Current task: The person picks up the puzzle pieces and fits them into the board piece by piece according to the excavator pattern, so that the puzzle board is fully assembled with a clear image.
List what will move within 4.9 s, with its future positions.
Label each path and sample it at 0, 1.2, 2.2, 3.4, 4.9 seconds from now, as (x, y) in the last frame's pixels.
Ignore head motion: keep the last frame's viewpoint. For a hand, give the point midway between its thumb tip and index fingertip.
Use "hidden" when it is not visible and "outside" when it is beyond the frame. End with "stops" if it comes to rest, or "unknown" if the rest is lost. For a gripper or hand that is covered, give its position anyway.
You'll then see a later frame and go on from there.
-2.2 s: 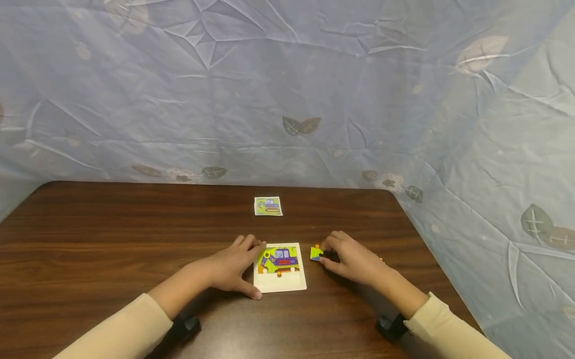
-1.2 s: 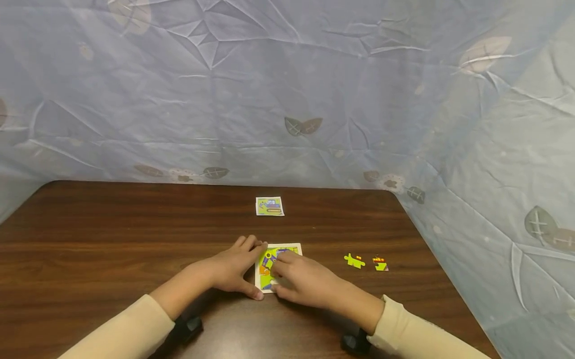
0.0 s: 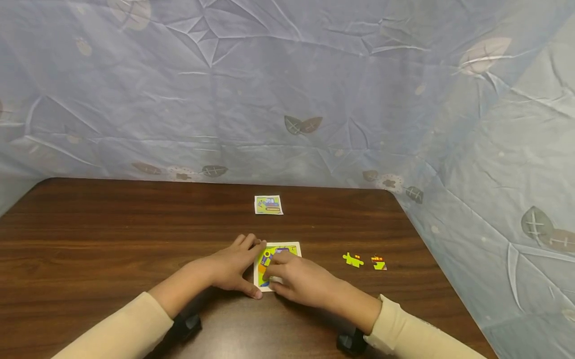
green puzzle piece with protruding tabs: (354, 260) (354, 260) (331, 264) (281, 280) (282, 280)
right hand: (267, 283) (345, 261) (333, 266) (284, 280) (288, 280)

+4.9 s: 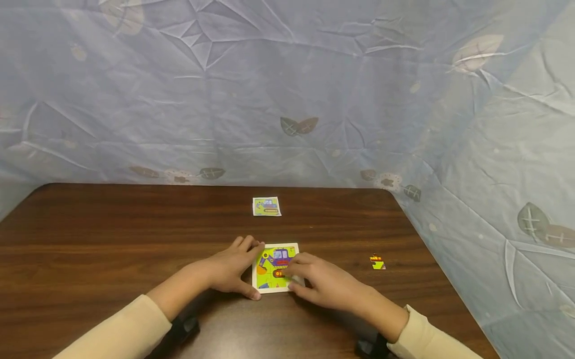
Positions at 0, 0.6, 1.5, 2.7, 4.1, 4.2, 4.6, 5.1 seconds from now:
green puzzle piece with red-orange track: (377, 263) (377, 262) (373, 262) (295, 277) stops
right hand: (286, 280) (361, 257) (373, 267) (297, 280) (295, 279) (294, 280) (291, 268) (295, 266)

